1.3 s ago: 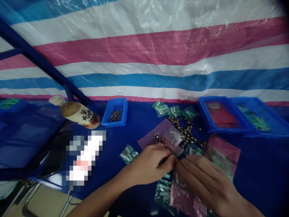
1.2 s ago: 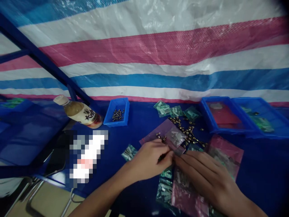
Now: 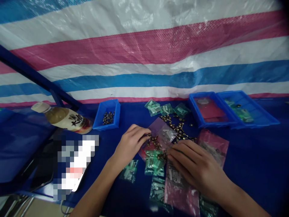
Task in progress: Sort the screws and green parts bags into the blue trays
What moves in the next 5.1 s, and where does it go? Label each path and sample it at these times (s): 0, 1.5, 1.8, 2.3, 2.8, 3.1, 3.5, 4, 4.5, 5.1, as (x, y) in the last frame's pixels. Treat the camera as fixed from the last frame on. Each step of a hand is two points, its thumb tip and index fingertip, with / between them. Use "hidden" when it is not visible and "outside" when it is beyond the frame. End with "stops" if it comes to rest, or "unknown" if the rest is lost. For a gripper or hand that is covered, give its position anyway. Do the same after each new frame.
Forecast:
small green parts bag: (154, 163) (154, 163) (154, 163) (155, 163) (154, 163) (153, 160) (153, 156) (154, 149) (186, 129) (240, 106)
left hand: (150, 138)/(152, 135) (115, 118)/(114, 114) (143, 140)/(138, 139) (152, 173)/(149, 153) (155, 169)/(144, 154) (152, 163)/(141, 157) (153, 156)/(141, 158) (156, 152)/(145, 155) (155, 147)/(158, 139) (146, 142)/(152, 140)
right hand: (173, 159)/(167, 153) (175, 149)/(169, 145) (173, 152)/(168, 149) (173, 153)/(168, 150) (171, 155)/(167, 152) (171, 155)/(167, 154) (169, 158)/(166, 156) (169, 161)/(165, 145) (190, 135)/(191, 127) (237, 115)/(237, 116)

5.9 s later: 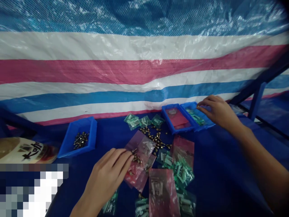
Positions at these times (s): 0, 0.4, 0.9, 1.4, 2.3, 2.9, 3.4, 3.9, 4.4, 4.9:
left hand: (126, 162)/(134, 158) (144, 173)/(146, 164) (143, 168)/(145, 168) (145, 170)/(147, 164) (100, 146)/(101, 140) (126, 154)/(128, 153) (143, 172)/(149, 166) (146, 169)/(146, 168) (144, 167)/(143, 173) (90, 141)/(84, 134)
right hand: (196, 109)/(195, 109) (145, 169)/(147, 177) (148, 162)/(143, 165) (152, 164)/(148, 164) (154, 164)/(150, 164) (153, 166)/(149, 166) (150, 170)/(146, 170) (151, 171)/(150, 177) (153, 180)/(149, 179) (151, 175)/(148, 173)

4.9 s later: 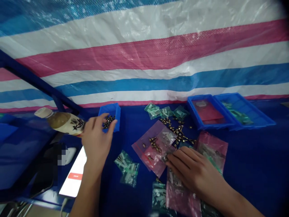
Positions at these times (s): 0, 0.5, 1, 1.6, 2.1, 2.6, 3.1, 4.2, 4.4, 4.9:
left hand: (116, 122)/(111, 115) (147, 146)/(144, 148) (160, 158)/(167, 154) (167, 163)/(166, 159) (157, 155)/(155, 155) (119, 126)/(118, 122) (149, 143)/(152, 140) (165, 167)/(170, 159) (168, 168)/(169, 163) (165, 161)/(161, 168)
right hand: (171, 163)/(168, 161) (170, 163)/(167, 161) (169, 162)/(168, 160) (172, 163)/(171, 169) (172, 167)/(166, 162) (172, 163)/(166, 161) (174, 162)/(169, 161) (172, 165)/(171, 170) (171, 166)/(172, 173) (171, 169)/(167, 171)

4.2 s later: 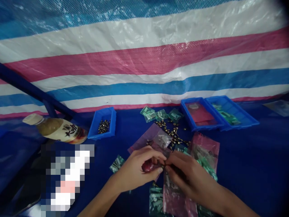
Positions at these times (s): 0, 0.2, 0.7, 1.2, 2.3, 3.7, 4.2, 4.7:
pink bag of white parts: (179, 196) (179, 196) (179, 196) (179, 196) (179, 196) (179, 196) (179, 190) (184, 178)
small metal screw: (164, 164) (163, 166) (163, 163) (101, 124) hidden hidden hidden hidden
left hand: (161, 171)/(166, 162) (164, 172)/(165, 166) (162, 164)/(158, 172) (107, 127)/(103, 128) (152, 153)/(157, 148) (116, 129)/(115, 124) (140, 140)/(141, 131) (145, 143)/(147, 134)
right hand: (168, 168)/(167, 173) (167, 170)/(168, 177) (168, 172)/(163, 175) (170, 168)/(161, 163) (168, 163)/(163, 157) (169, 160)/(163, 158) (173, 194)/(172, 165) (176, 166)/(180, 161)

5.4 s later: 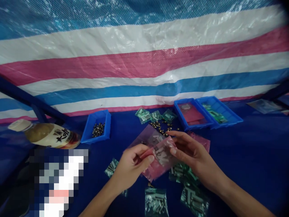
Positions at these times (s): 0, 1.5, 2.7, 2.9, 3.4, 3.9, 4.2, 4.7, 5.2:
pink bag of white parts: (159, 158) (147, 150) (155, 162) (154, 156) (181, 119) (194, 111) (193, 112) (189, 111) (188, 110)
left hand: (154, 156)/(154, 157) (139, 152)/(142, 151) (151, 156)/(149, 157) (147, 152)/(145, 152) (146, 154)/(140, 140) (143, 148)/(140, 137) (133, 144)/(138, 135) (140, 152)/(142, 138) (139, 153)/(139, 138)
right hand: (172, 148)/(168, 135) (169, 157)/(164, 146) (162, 170)/(161, 166) (163, 164)/(168, 167) (186, 133)/(185, 130) (200, 116)/(202, 108) (199, 118)/(202, 105) (190, 122)/(189, 113) (191, 117)/(186, 113)

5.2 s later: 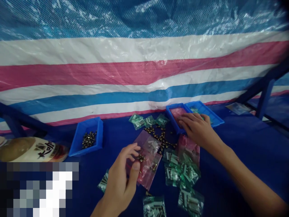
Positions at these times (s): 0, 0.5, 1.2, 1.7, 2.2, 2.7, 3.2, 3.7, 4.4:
pink bag of white parts: (179, 115) (183, 118) (184, 119) (181, 117) (183, 120) stops
left hand: (135, 161)/(135, 145) (139, 158)/(136, 144) (141, 157)/(140, 144) (139, 155)/(141, 145) (146, 165)/(146, 156) (146, 159)/(147, 159) (158, 171)/(154, 169) (94, 138)/(91, 133) (141, 170)/(143, 172)
right hand: (182, 121)/(177, 118) (187, 110)/(182, 112) (175, 114)/(170, 110) (179, 119)/(171, 108) (156, 165)/(149, 159) (157, 165)/(153, 163) (159, 169)/(155, 169) (158, 170)/(152, 165) (159, 173)/(154, 171)

